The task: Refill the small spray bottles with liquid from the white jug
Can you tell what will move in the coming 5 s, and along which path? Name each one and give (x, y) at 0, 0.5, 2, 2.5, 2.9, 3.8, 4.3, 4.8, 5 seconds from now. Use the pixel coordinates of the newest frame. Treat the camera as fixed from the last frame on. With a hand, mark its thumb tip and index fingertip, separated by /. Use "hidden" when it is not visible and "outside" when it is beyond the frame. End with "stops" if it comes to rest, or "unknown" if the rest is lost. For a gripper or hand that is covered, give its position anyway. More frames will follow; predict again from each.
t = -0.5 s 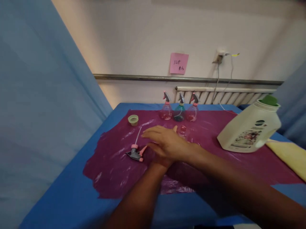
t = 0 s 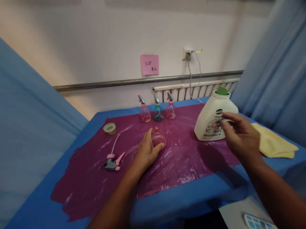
clear pink spray bottle body: (158, 139) (158, 140) (146, 138) (148, 124) (146, 121) (142, 124) stops
white jug with green spout: (215, 118) (216, 118) (193, 121) (190, 121) (190, 122) (187, 125) stops
left hand: (162, 144)/(154, 128) (160, 146)/(155, 129) (150, 140)/(142, 127) (151, 130)/(146, 113) (146, 129)/(146, 111) (136, 133)/(144, 114) (132, 133)/(144, 115) (131, 133)/(145, 117) (131, 133)/(145, 117)
right hand: (222, 123)/(224, 114) (227, 116)/(226, 117) (202, 108)/(201, 108) (200, 108)/(198, 108) (198, 108)/(196, 108) (190, 111)/(190, 110) (189, 111)/(189, 111) (186, 112)/(187, 112) (187, 112)/(186, 112)

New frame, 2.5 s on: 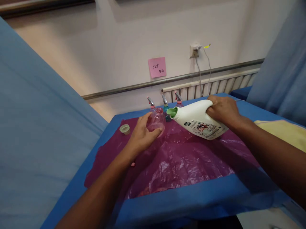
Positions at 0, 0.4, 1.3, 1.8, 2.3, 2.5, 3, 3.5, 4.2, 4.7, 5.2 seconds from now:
white jug with green spout: (199, 120) (199, 120) (196, 123) stops
left hand: (159, 129)/(154, 113) (155, 128)/(154, 112) (146, 132)/(152, 114) (142, 132)/(153, 115) (142, 132)/(154, 117) (142, 132)/(154, 117) (142, 131)/(153, 117) (142, 131)/(154, 117) (142, 131)/(154, 117) stops
right hand: (209, 106)/(207, 105) (207, 106)/(206, 106) (199, 109)/(199, 108) (197, 109)/(197, 109) (194, 110)/(195, 110) stops

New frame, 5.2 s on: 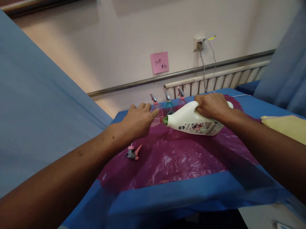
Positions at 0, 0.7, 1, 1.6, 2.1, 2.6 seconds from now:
clear pink spray bottle body: (156, 121) (157, 120) (157, 119) (160, 119) (161, 115) (161, 112)
white jug with green spout: (196, 120) (196, 119) (196, 119) (197, 119) (199, 118) (202, 116)
left hand: (145, 124)/(156, 113) (147, 122)/(159, 112) (148, 121)/(161, 112) (153, 117)/(165, 112) (156, 115)/(167, 111) (151, 113)/(165, 102)
right hand: (197, 105)/(197, 106) (196, 106)/(196, 106) (196, 106)/(196, 106) (197, 105)/(197, 105) (198, 105)/(199, 105) (204, 102)/(204, 102)

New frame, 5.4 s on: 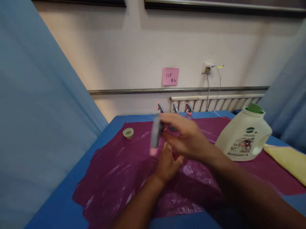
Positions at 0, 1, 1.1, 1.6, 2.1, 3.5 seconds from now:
grey and pink spray head with tube: (156, 134) (179, 125) (180, 127) (185, 135) (179, 134) (178, 131)
right hand: (161, 134)/(153, 132) (177, 127)/(176, 124) (177, 132)/(176, 129) (182, 138)/(177, 135) (178, 139)/(180, 136) (181, 137)/(182, 128)

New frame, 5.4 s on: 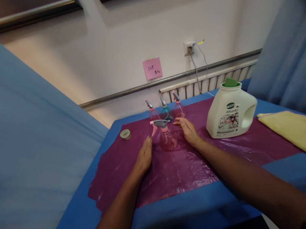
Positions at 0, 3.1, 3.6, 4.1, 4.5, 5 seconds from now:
right hand: (181, 120)/(175, 120) (203, 180)/(211, 190) (166, 133)/(177, 142) (173, 132)/(182, 149) (178, 128)/(185, 145) (180, 127)/(182, 140)

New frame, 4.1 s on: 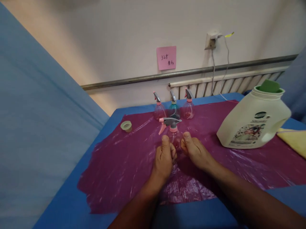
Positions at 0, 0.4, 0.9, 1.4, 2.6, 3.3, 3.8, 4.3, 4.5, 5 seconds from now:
clear pink spray bottle body: (175, 141) (175, 141) (175, 141) (175, 140) (176, 141) (177, 141) (178, 143) (181, 141) stops
grey and pink spray head with tube: (170, 123) (170, 123) (170, 123) (170, 123) (180, 128) (188, 123) (198, 115) (122, 167) (121, 172) (123, 167)
left hand: (165, 135)/(172, 158) (161, 134)/(170, 155) (173, 140)/(169, 150) (180, 144)/(166, 131) (182, 147)/(174, 133) (183, 147)/(174, 132) (184, 148)/(174, 132) (183, 146)/(174, 130) (187, 151)/(176, 132) (185, 152)/(174, 133)
right hand: (183, 133)/(189, 152) (190, 129)/(192, 148) (191, 129)/(189, 143) (182, 132)/(187, 127) (177, 132)/(184, 119) unknown

